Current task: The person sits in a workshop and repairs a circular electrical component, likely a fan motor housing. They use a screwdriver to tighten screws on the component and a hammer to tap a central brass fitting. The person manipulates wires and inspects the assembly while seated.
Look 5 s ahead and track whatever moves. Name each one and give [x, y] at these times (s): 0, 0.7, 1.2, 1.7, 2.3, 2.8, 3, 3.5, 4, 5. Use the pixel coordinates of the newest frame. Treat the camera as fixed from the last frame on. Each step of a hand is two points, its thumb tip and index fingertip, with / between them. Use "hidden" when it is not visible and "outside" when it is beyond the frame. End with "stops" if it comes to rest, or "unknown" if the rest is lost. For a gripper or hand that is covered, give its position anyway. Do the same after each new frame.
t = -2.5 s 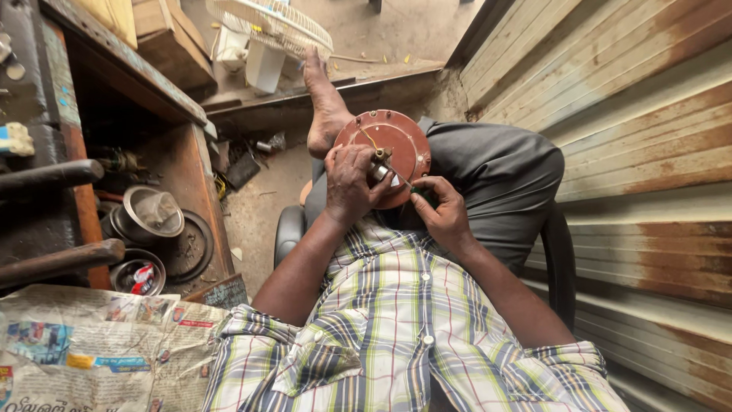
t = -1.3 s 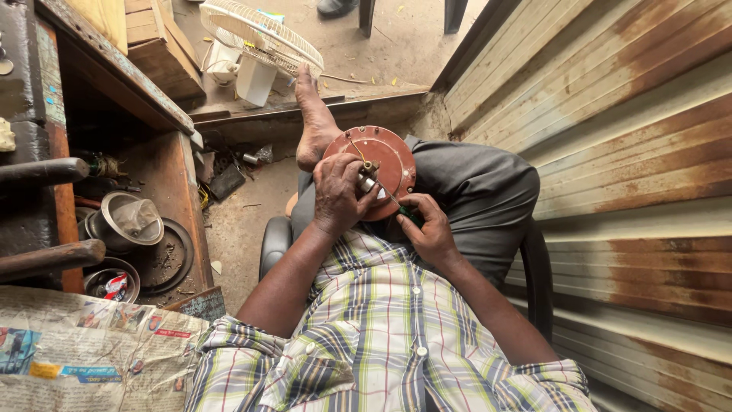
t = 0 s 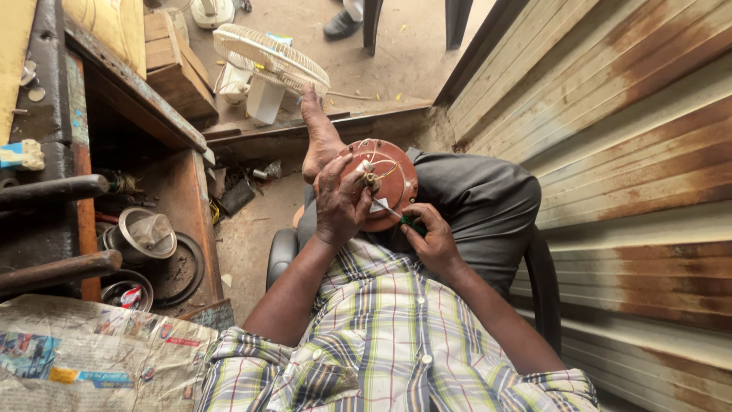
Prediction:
left hand: [369, 191]/[362, 168] [367, 192]/[368, 174] [367, 189]/[364, 174] [370, 186]/[362, 177] [372, 187]/[364, 177] [346, 177]/[344, 172] [348, 178]/[346, 175] [345, 176]/[342, 179] [341, 176]/[338, 177] [351, 210]/[344, 196]

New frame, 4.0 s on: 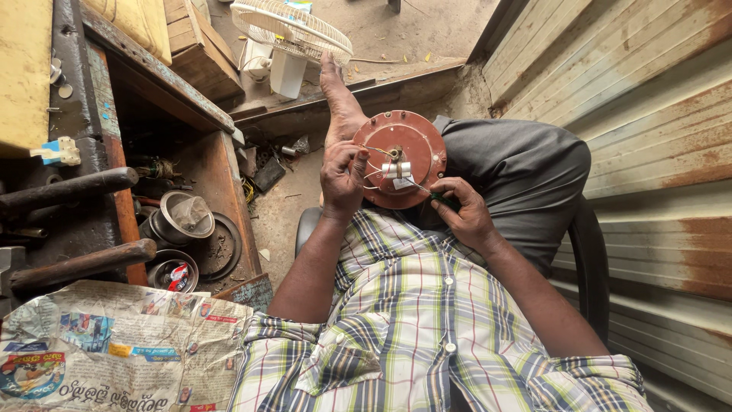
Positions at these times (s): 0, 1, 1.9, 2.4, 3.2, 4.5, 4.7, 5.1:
green-handled screwdriver: [431, 193] [430, 196] [449, 175] [448, 176] stops
left hand: [366, 152]/[364, 153] [376, 187]/[370, 173] [369, 190]/[367, 182] [370, 190]/[367, 182] [367, 192]/[363, 183] [369, 188]/[363, 180] [369, 188]/[363, 180] [382, 181]/[371, 167]
right hand: [433, 203]/[432, 189] [431, 207]/[433, 190] [449, 185]/[451, 173] [445, 185]/[445, 175] [445, 186]/[447, 175] [442, 190]/[443, 176] stops

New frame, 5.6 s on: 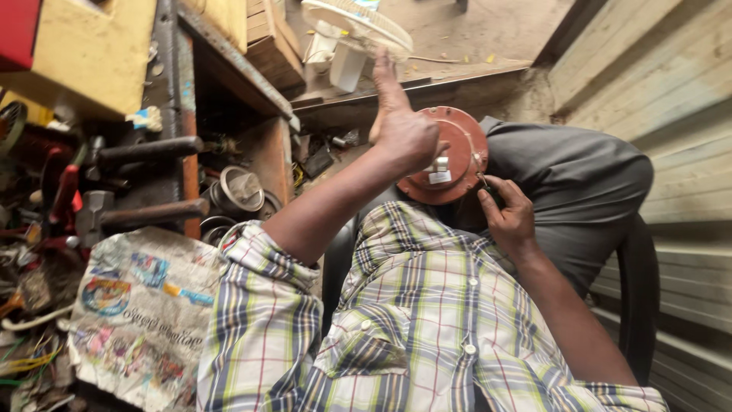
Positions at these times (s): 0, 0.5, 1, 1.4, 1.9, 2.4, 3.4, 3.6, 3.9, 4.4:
green-handled screwdriver: [484, 183] [478, 185] [477, 187] [477, 197] [489, 185] [484, 181] stops
left hand: [436, 152]/[399, 131] [436, 157]/[422, 158] [431, 148]/[425, 147] [441, 160]/[411, 152] [443, 154]/[415, 155] [429, 139]/[396, 133] [436, 155]/[418, 146] [435, 155]/[417, 149] [412, 140]/[396, 141] [428, 154]/[419, 147]
right hand: [481, 191]/[484, 177] [477, 196]/[478, 178] [474, 197]/[474, 179] [478, 202]/[480, 191] [487, 191]/[496, 181] [485, 190]/[492, 182] stops

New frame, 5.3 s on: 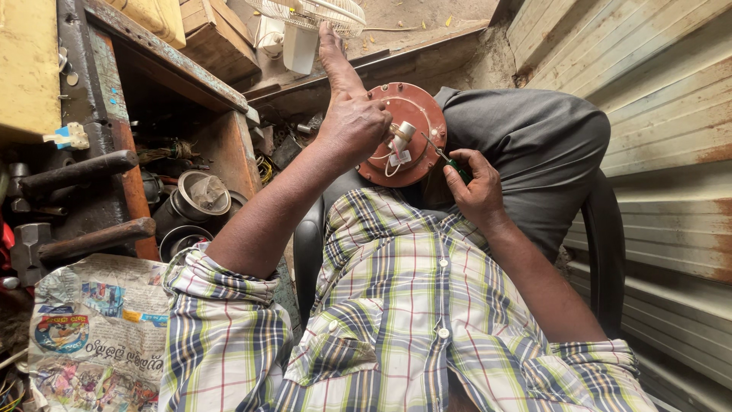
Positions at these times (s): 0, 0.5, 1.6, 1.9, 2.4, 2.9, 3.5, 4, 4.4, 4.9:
left hand: [388, 137]/[378, 131] [389, 135]/[377, 130] [392, 131]/[379, 131] [380, 134]/[379, 131] [378, 129]/[381, 128] [383, 135]/[387, 132] [382, 141]/[388, 138] [394, 143]/[390, 123] [408, 148]/[381, 123] [404, 142]/[386, 119]

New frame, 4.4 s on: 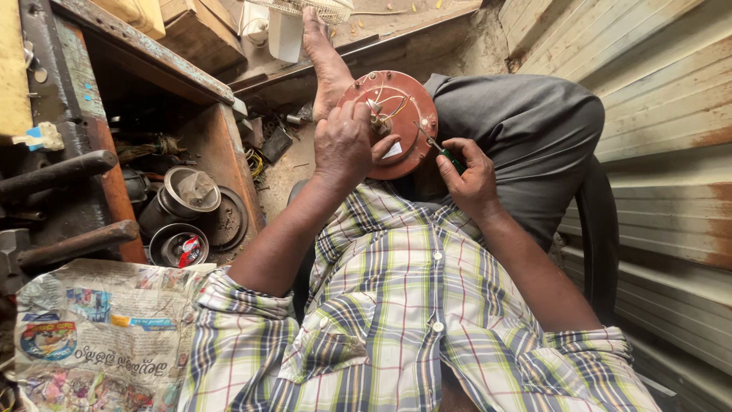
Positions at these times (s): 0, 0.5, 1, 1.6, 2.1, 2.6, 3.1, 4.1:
round red-brown fan motor: [388, 125] [386, 125] [385, 125] [386, 126] [387, 125] [386, 125] [383, 126] [350, 147]
green-handled screwdriver: [437, 147] [440, 147] [440, 147] [438, 149] [440, 149] [444, 150] [442, 150] [425, 129]
left hand: [396, 139]/[367, 114] [392, 133]/[373, 110] [383, 139]/[374, 112] [367, 127]/[377, 109] [373, 128]/[374, 120] [376, 114]/[364, 81] [407, 129]/[371, 104] [373, 142]/[350, 126]
right hand: [440, 157]/[446, 145] [441, 158]/[446, 147] [440, 158]/[445, 146] [439, 158]/[445, 148] [441, 158]/[446, 147] [442, 158]/[447, 146] [439, 158]/[444, 148] [421, 150]/[421, 137]

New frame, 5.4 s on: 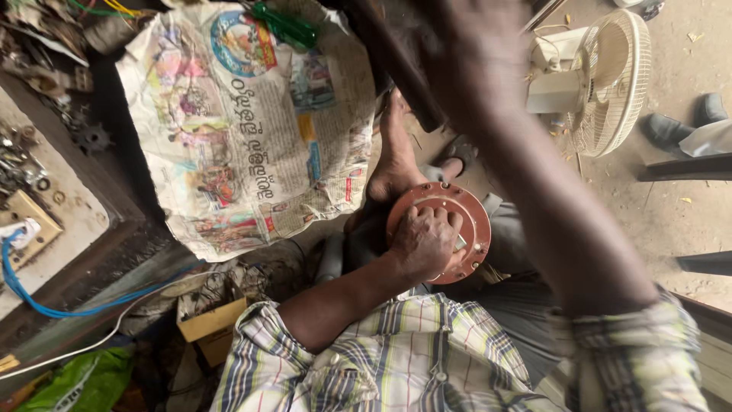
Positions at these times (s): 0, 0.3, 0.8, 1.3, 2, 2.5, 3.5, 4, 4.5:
round red-brown fan motor: [439, 232] [438, 234] [446, 239] [446, 239] [467, 220] [479, 226] [516, 268] [494, 242] [483, 240]
small black-handled hammer: hidden hidden outside [564, 75] [590, 265] [571, 257] [616, 288] [587, 248] [597, 352]
left hand: [466, 252]/[447, 223] [465, 251]/[451, 221] [469, 256]/[450, 229] [470, 252]/[453, 220] [484, 225]/[457, 204] [492, 221]/[458, 206] [486, 240]/[483, 257] [458, 211]/[464, 215] [450, 215]/[459, 225]
right hand: [410, 38]/outside [458, 38]/outside [468, 48]/outside [558, 151]/[565, 105] [541, 292]/[559, 278] [517, 279]/[531, 258] [569, 315]/[600, 291] [544, 286]/[570, 255] [560, 368]/[607, 351]

